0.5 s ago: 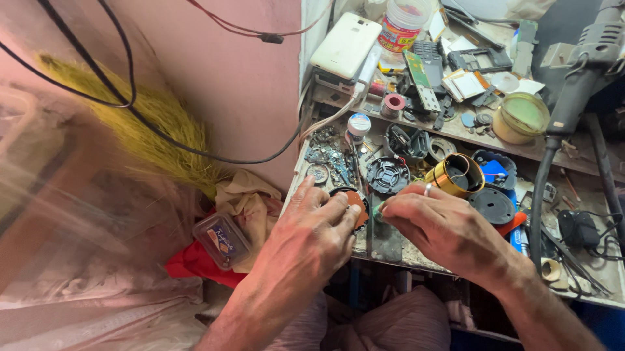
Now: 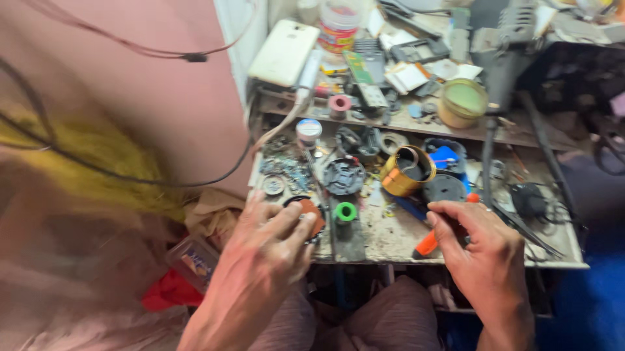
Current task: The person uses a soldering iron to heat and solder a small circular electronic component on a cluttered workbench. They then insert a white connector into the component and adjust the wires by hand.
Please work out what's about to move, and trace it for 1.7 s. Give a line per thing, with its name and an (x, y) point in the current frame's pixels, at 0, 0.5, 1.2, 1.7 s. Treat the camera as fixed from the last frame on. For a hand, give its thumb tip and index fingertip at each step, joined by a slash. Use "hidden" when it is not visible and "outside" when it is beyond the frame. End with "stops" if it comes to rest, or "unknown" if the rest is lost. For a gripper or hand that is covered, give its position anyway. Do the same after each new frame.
round black component with orange-brown disc: (305, 217) (301, 221) (292, 219) (290, 218)
left hand: (307, 245)/(310, 219) (304, 248)/(308, 218) (292, 247)/(298, 216) (288, 243)/(292, 214)
right hand: (433, 217)/(437, 205) (498, 229)/(502, 221) (441, 242)/(449, 238) (354, 247)/(357, 236)

